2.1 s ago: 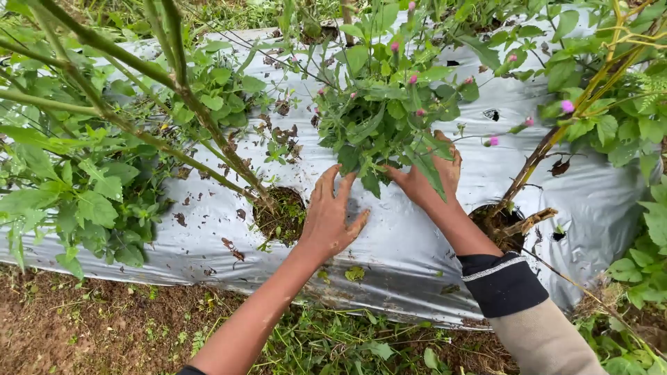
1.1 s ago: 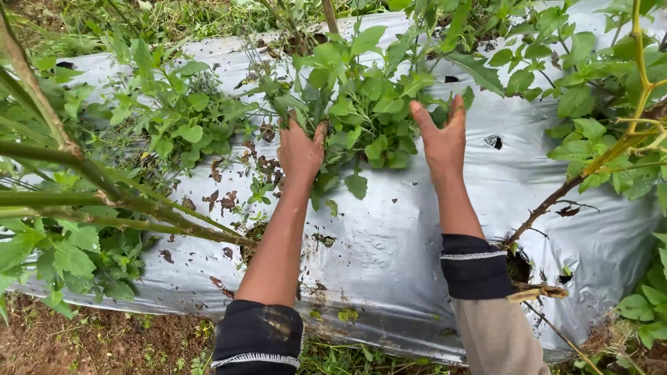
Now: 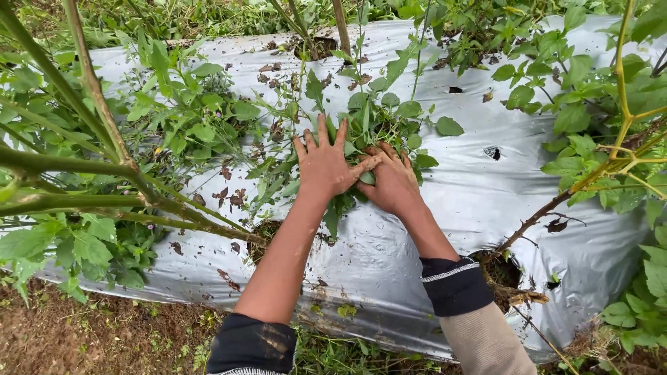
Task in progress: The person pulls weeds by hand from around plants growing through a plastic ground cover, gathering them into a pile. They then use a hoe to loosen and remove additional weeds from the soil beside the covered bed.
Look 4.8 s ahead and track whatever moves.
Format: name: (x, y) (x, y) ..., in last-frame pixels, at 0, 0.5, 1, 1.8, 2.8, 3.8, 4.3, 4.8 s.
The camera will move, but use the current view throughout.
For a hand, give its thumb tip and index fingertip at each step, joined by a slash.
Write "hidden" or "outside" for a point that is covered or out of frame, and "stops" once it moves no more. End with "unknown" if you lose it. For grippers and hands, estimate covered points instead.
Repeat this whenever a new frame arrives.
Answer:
leafy weed clump with purple flowers: (360, 151) (366, 156) (365, 153) (367, 161) (369, 165) (370, 178) (370, 185) (369, 191)
left hand: (375, 163)/(344, 122) (371, 174)/(336, 162) (357, 177)/(330, 157) (422, 150)/(368, 114) (390, 152)/(379, 164) (384, 177)/(372, 180) (386, 187)/(375, 190) (388, 197)/(373, 197)
right hand: (356, 184)/(358, 160) (424, 91)/(448, 74) (381, 151)/(380, 158) (381, 196)/(375, 184) (410, 190)/(407, 172) (414, 191)/(412, 164) stops

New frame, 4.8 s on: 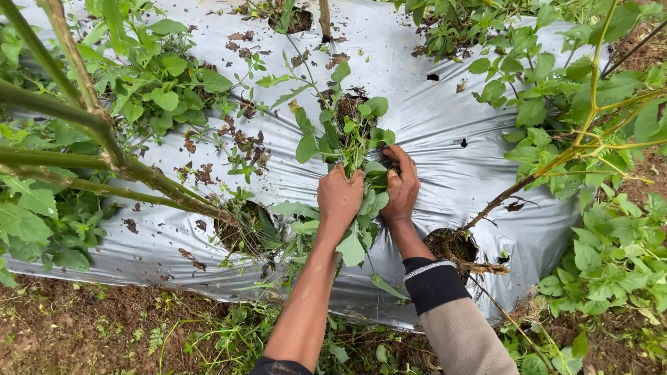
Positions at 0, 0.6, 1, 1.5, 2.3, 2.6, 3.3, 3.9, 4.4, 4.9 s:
leafy weed clump with purple flowers: (344, 172) (345, 124) (345, 115) (325, 126) (350, 162) (353, 151) (367, 113) (357, 121) (344, 176) (315, 265)
left hand: (363, 178)/(347, 178) (352, 120)/(347, 128) (372, 114)/(351, 135) (342, 126)/(338, 92) (344, 144)/(340, 149) (339, 129)/(336, 142) (353, 82)/(349, 99) (351, 120)/(328, 113) (346, 181)/(339, 190) (323, 250)/(318, 239)
right hand: (391, 173)/(389, 146) (377, 173)/(379, 157) (377, 174)/(378, 171) (389, 174)/(383, 159) (370, 172)/(372, 155) (374, 178)/(379, 161) (372, 184)/(370, 183) (374, 170)/(381, 154) (399, 172)/(399, 148) (405, 157)/(393, 145)

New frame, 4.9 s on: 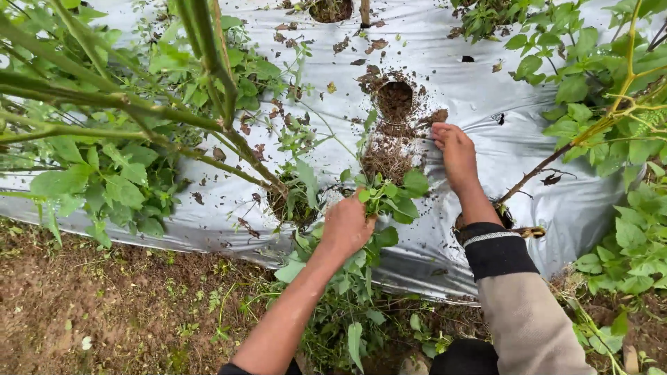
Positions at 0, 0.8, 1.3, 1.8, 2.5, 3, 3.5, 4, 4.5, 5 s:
leafy weed clump with purple flowers: (367, 224) (387, 337) outside outside outside outside hidden hidden hidden hidden
broad-leaved weed bunch: (130, 203) (130, 203) (130, 203) (130, 203) (130, 203) (130, 203) (130, 203) (107, 202) (102, 211) (93, 219)
left hand: (367, 221)/(362, 211) (442, 315)/(435, 289) outside/(492, 357) (390, 340)/(401, 312) (339, 362)/(341, 334) (274, 291)/(272, 276) (204, 228)/(203, 202) (126, 198)/(113, 168) (116, 222)/(98, 194) (104, 248)/(93, 218)
right hand: (444, 135)/(433, 125) (422, 278)/(430, 260) outside/(519, 366) (497, 363)/(505, 354) (346, 291)/(344, 277) (332, 259)/(324, 251) (271, 256)/(275, 245) (217, 265)/(230, 250) (164, 227)/(183, 209) (80, 184)/(83, 153)

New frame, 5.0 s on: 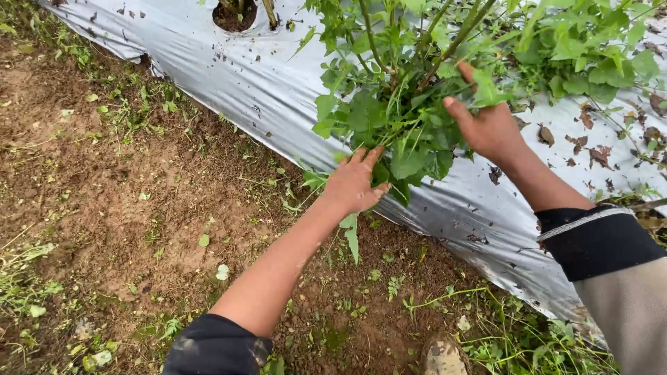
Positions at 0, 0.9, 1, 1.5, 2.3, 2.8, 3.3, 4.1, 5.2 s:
broad-leaved weed bunch: (375, 146) (376, 175) (375, 175) (371, 170) (375, 168) (375, 177) (381, 176) (394, 178) (406, 197)
lanky weed with long jagged leaves and buds: (443, 120) (442, 151) (447, 162) (441, 164) (444, 130) (442, 134) (448, 134) (450, 150) (452, 165)
left hand: (394, 188)/(382, 145) (426, 180)/(391, 141) (420, 185)/(393, 144) (393, 197)/(391, 147) (428, 136)/(429, 108) (417, 155)/(388, 126) (423, 140)/(421, 110) (417, 149)/(386, 130) (410, 154)/(397, 168)
right hand: (447, 101)/(461, 64) (430, 191)/(406, 173) (438, 188)/(410, 172) (428, 112)/(429, 76) (412, 164)/(410, 142) (413, 162)/(407, 135) (416, 158)/(412, 132) (431, 168)/(420, 135) (435, 180)/(416, 137)

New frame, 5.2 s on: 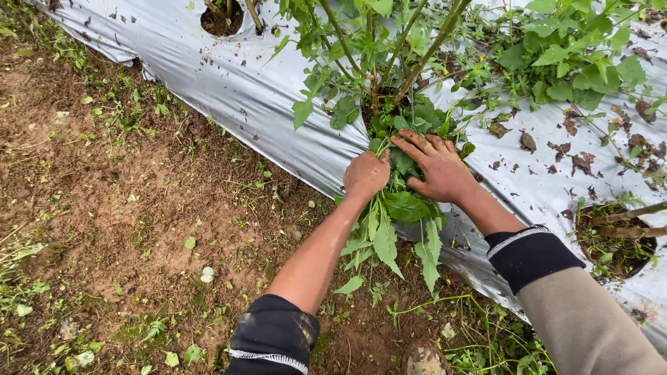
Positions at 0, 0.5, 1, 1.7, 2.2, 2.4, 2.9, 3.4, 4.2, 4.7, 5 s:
broad-leaved weed bunch: (384, 198) (374, 205) (371, 213) (366, 205) (376, 184) (335, 203) (283, 261) stops
lanky weed with long jagged leaves and buds: (427, 167) (425, 173) (422, 179) (419, 170) (424, 167) (409, 178) (405, 180) (435, 178) (392, 246) (337, 277) (337, 277)
trailing small-leaved weed: hidden hidden hidden hidden hidden hidden (464, 93) (475, 110) (473, 145) (473, 145) (471, 119)
left hand: (388, 155)/(377, 169) (385, 160)/(381, 179) (389, 177)/(379, 190) (391, 183)/(377, 196) (416, 110)/(403, 118) (369, 150)/(352, 153) (343, 206)/(333, 194) (383, 173)/(373, 175) (393, 148)/(380, 164) (315, 216)/(302, 200) (328, 192)/(311, 180)
right hand: (412, 181)/(392, 138) (412, 178)/(390, 143) (420, 171)/(396, 133) (418, 162)/(411, 122) (407, 148)/(427, 107) (416, 171)/(418, 129) (395, 129)/(450, 99) (428, 143)/(438, 134) (379, 212)/(372, 231) (357, 231)/(358, 209) (425, 123)/(423, 121)

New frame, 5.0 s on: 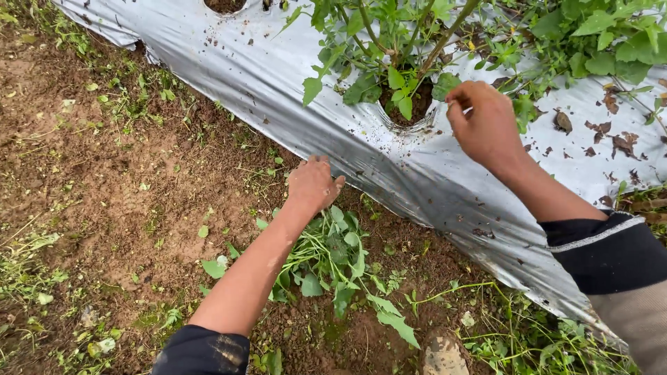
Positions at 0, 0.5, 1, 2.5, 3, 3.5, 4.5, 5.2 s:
trailing small-leaved weed: (505, 99) (504, 84) (538, 125) (588, 131) stops
thin weed sprig with serrated leaves: hidden hidden (325, 70) (325, 70) (308, 71) (317, 120) (398, 235) (398, 235)
small light-green weed sprig: hidden hidden hidden hidden hidden hidden (355, 56) (310, 85)
left hand: (345, 179)/(326, 167) (361, 178)/(347, 175) (354, 176)/(342, 175) (378, 111)/(377, 74) (376, 102)/(370, 72) (369, 103)/(369, 99) (384, 117)/(405, 84) (370, 124)/(370, 116)
right hand: (452, 105)/(450, 102) (432, 78)/(437, 46) (548, 144)/(563, 120) (424, 94)/(430, 92) (437, 82)/(434, 90) (410, 170)/(410, 171) (415, 106)/(432, 72) (425, 96)/(427, 99)

